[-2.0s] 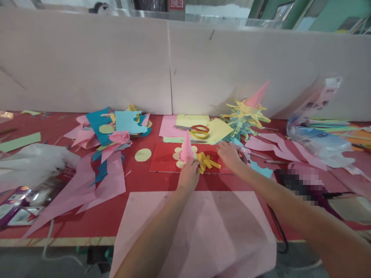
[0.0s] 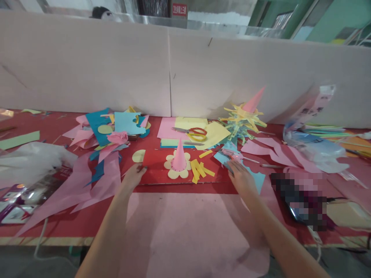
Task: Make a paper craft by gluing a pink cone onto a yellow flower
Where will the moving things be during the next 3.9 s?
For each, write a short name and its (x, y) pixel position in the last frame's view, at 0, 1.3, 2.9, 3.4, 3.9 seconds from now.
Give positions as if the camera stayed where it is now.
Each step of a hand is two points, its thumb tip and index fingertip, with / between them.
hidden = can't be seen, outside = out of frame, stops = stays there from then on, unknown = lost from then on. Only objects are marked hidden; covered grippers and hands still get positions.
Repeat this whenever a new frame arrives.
red cardboard mat: (185, 167) (185, 166) (185, 176) (185, 167) (186, 166)
pink hot glue gun: (235, 157) (240, 159) (264, 153) (256, 154) hidden
light blue paper sheet: (244, 171) (245, 170) (245, 179) (237, 167) hidden
left hand: (148, 167)/(147, 167) (148, 167)/(147, 166) (144, 172)/(141, 173) (147, 166)/(147, 166) (147, 164)/(144, 166)
right hand: (231, 171)/(226, 163) (235, 166)/(235, 162) (261, 161)/(262, 162) (253, 163)/(253, 164) unknown

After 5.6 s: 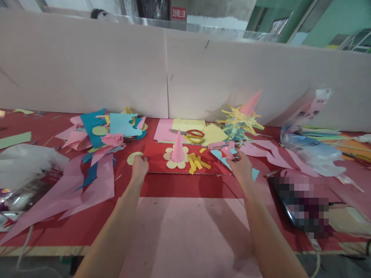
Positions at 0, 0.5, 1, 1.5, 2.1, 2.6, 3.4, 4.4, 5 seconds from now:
pink paper cone on yellow flower: (178, 151) (178, 151) (178, 151) (179, 149) (179, 143) (179, 148) stops
pink hot glue gun: (228, 148) (218, 150) (217, 150) (217, 148) (217, 148) (217, 149) (203, 154) (200, 154) (215, 149)
light blue paper sheet: (231, 162) (240, 167) stops
right hand: (228, 159)/(234, 149) (218, 157)/(220, 153) (215, 158)/(219, 155) (214, 157)/(219, 153) (214, 157)/(219, 153) (213, 157)/(218, 153) (202, 162)/(209, 156) (202, 163)/(206, 158) (211, 156)/(217, 154)

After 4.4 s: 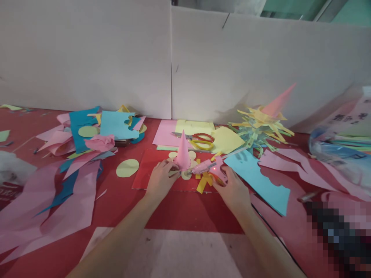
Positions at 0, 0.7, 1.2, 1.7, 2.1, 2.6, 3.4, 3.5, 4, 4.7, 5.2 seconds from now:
pink hot glue gun: (212, 167) (233, 161) (254, 161) (247, 164) (249, 166) stops
yellow paper strip: hidden hidden hidden hidden hidden hidden hidden hidden hidden (189, 166) (186, 174)
right hand: (214, 178)/(220, 171) (227, 169)/(233, 166) (247, 165)/(258, 164) (245, 168)/(255, 164) (220, 171)/(219, 169) (199, 179)/(198, 175) (217, 166)/(215, 166) (217, 166)/(216, 165) (221, 163)/(222, 162) (197, 180)/(191, 177) (193, 183)/(189, 182)

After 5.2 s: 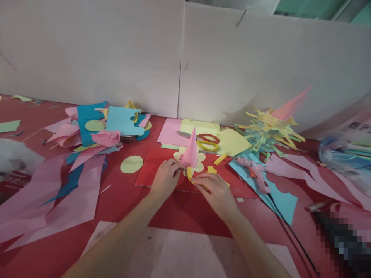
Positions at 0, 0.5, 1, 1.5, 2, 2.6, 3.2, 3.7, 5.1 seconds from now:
yellow paper strip: (190, 174) (190, 175) (190, 176) (189, 175) (189, 175) (188, 176) (189, 182) stops
left hand: (178, 170)/(185, 169) (183, 172)/(185, 169) (187, 174)/(186, 169) (187, 175)/(188, 168) (189, 174)/(188, 169) (188, 175)/(189, 169) (178, 173)/(185, 170) stops
right hand: (198, 184)/(193, 183) (198, 185)/(193, 184) (196, 186)/(192, 185) (196, 186)/(192, 186) (195, 186)/(191, 186) (192, 189)/(190, 188) (194, 186)/(189, 175) (190, 188)/(187, 181) (193, 188)/(186, 182)

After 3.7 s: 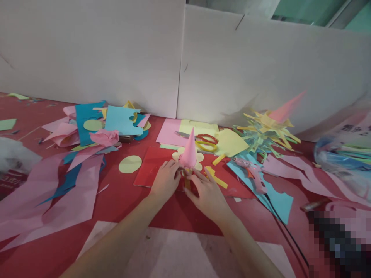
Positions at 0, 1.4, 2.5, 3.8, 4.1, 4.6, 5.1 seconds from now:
yellow paper strip: (187, 181) (187, 182) (187, 182) (180, 172) hidden hidden hidden
left hand: (176, 172)/(184, 170) (177, 172)/(184, 170) (176, 169)/(182, 168) (182, 173)/(186, 166) (177, 172)/(185, 166) (175, 168)/(181, 162) (175, 167)/(182, 162)
right hand: (188, 188)/(186, 181) (191, 188)/(184, 182) (203, 176)/(200, 170) (201, 178)/(197, 168) (199, 179)/(195, 170) (217, 169)/(219, 172) (215, 170)/(219, 169)

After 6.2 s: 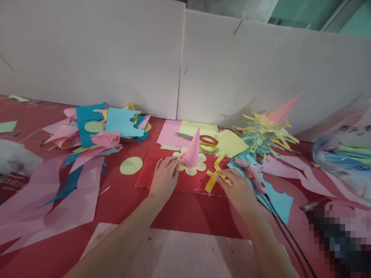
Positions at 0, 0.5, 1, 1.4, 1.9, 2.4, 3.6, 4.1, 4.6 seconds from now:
pink hot glue gun: (254, 171) (254, 171) (254, 171) (254, 171) (254, 171) (254, 171) (253, 169) (255, 167) (260, 162)
light blue paper sheet: (269, 194) (269, 194) (269, 194) (269, 194) (269, 194) (269, 194) (269, 194) (269, 194) (263, 185)
yellow paper strip: hidden (218, 174) (209, 168) (191, 178) (191, 174) (189, 175) (181, 166) (180, 169) (180, 169)
left hand: (175, 167)/(182, 163) (174, 165)/(180, 161) (192, 175)/(195, 167) (192, 173)/(192, 177) (190, 171)/(187, 166) (189, 168)/(187, 171) (178, 165)/(178, 168) stops
right hand: (219, 175)/(219, 174) (228, 179)/(224, 172) (215, 173)/(218, 164) (198, 182)/(198, 173) (196, 184)/(196, 175) (195, 186)/(194, 177) (255, 171)/(261, 174) (256, 172)/(258, 175) (261, 167)/(263, 167)

